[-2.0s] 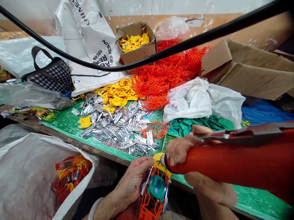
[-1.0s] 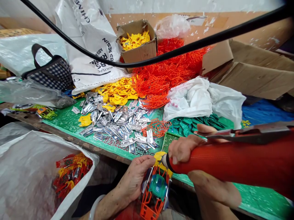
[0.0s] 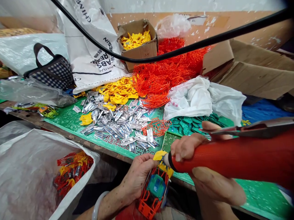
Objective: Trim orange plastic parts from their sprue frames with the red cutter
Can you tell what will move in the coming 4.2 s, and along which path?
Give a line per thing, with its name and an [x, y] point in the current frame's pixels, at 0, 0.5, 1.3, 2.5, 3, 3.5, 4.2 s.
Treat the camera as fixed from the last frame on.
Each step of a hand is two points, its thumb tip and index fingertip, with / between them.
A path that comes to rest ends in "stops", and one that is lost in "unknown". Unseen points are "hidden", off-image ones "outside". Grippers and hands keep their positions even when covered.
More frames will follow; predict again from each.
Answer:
red electric screwdriver: [230, 158] [232, 157] [243, 168] hidden [67, 110] [119, 101] [258, 108]
assembled toy car body with yellow hood: [155, 186] [157, 188] [157, 191] [148, 180] [40, 187] [70, 167] hidden
left hand: [162, 163]/[159, 165] [162, 164]/[161, 167] [161, 163]/[161, 168] [139, 153]/[146, 157] [26, 168]/[52, 162] [69, 159]/[75, 159] [157, 125]/[158, 123]
right hand: [193, 163]/[209, 126] [190, 168]/[203, 127] [178, 173]/[193, 139] unknown

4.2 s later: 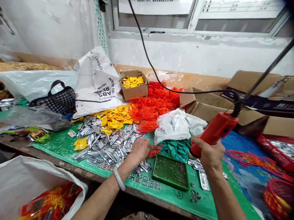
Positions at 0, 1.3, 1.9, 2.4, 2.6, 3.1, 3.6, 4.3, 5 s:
red electric screwdriver: [213, 133] [207, 106] stops
orange plastic toy car frame: [154, 150] [139, 155] [143, 163] [147, 170] [146, 174] [141, 166] [144, 163] [143, 168] [144, 171]
green plastic roof piece: hidden hidden [150, 161] [149, 161] [148, 161] [147, 159] [156, 160] [150, 168] [149, 169]
left hand: [149, 148]/[150, 146] [144, 150]/[141, 151] [149, 157]/[146, 161] [140, 153]/[148, 155] [146, 156]/[148, 154] [143, 154]/[143, 149] [140, 153]/[143, 147] [141, 153]/[144, 148] [140, 157]/[143, 151]
right hand: [191, 135]/[199, 136] [174, 147]/[167, 142] [153, 155]/[146, 153] [152, 159]/[147, 154] [148, 161]/[147, 155] [145, 160]/[147, 157] [156, 165]/[154, 149] [154, 174]/[148, 155] [149, 173]/[148, 156]

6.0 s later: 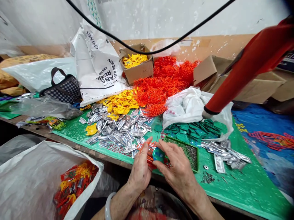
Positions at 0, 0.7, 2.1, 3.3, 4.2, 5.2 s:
red electric screwdriver: [243, 72] [243, 72] [243, 72] [221, 125] [221, 129] [213, 151]
orange plastic toy car frame: [153, 157] [151, 156] [160, 171] [164, 171] stops
green plastic roof piece: [158, 155] [158, 155] [161, 168] [165, 169] [166, 170] [167, 172]
left hand: [147, 143]/[152, 137] [154, 148]/[152, 137] [164, 168]/[160, 150] [169, 169]/[166, 156] [170, 171]/[166, 157] [170, 176]/[167, 158]
right hand: [157, 158]/[157, 140] [156, 158]/[159, 140] [227, 116]/[261, 94] [189, 135]/[192, 135] [187, 138]/[192, 137] [202, 155]/[204, 128]

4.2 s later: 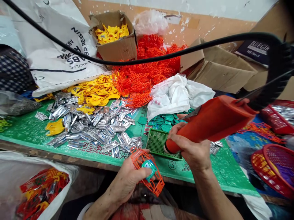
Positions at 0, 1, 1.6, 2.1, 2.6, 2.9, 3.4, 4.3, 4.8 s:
red electric screwdriver: [209, 124] [205, 163] [208, 168] [223, 164] [228, 133] [226, 134] [233, 134] [227, 158] [242, 169]
left hand: [152, 170]/[149, 153] [153, 175]/[151, 154] [156, 176]/[154, 159] [153, 174]/[151, 150] [149, 171]/[146, 149] [150, 170]/[147, 149] [150, 167]/[147, 148] stops
right hand: [171, 134]/[176, 132] [193, 169]/[194, 128] [180, 176]/[182, 138] [208, 171]/[212, 128] [182, 140]/[191, 127] [181, 141]/[187, 133] [188, 140]/[197, 122] [204, 172]/[203, 130] [202, 185]/[195, 144]

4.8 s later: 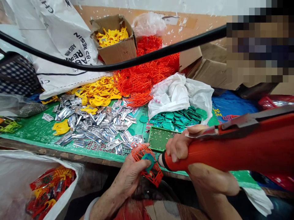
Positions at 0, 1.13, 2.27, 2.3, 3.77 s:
red electric screwdriver: hidden [214, 125] hidden hidden [242, 126]
right hand: [196, 167]/[190, 134] [173, 135]/[181, 120] unknown

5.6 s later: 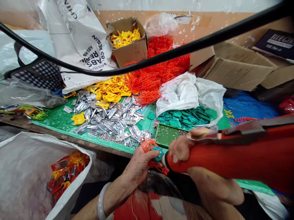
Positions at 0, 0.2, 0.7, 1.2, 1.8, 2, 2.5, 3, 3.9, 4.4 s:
red electric screwdriver: hidden [256, 123] [231, 60] stops
orange plastic toy car frame: [155, 156] [156, 154] [159, 152] [157, 153] [159, 155] [158, 153] [155, 150] [153, 150] [154, 143] [159, 142]
silver plastic side trim: [230, 140] [230, 140] [230, 140] [204, 142] [207, 146] [206, 145] [174, 141] [168, 144] [161, 148] [164, 147]
left hand: [163, 151]/[161, 144] [162, 153]/[161, 143] [160, 152]/[163, 147] [158, 149]/[161, 144] [158, 150]/[159, 145] [157, 150]/[158, 144] [150, 152]/[154, 143] [150, 153]/[155, 146] [158, 156]/[164, 152] [157, 156]/[163, 150]

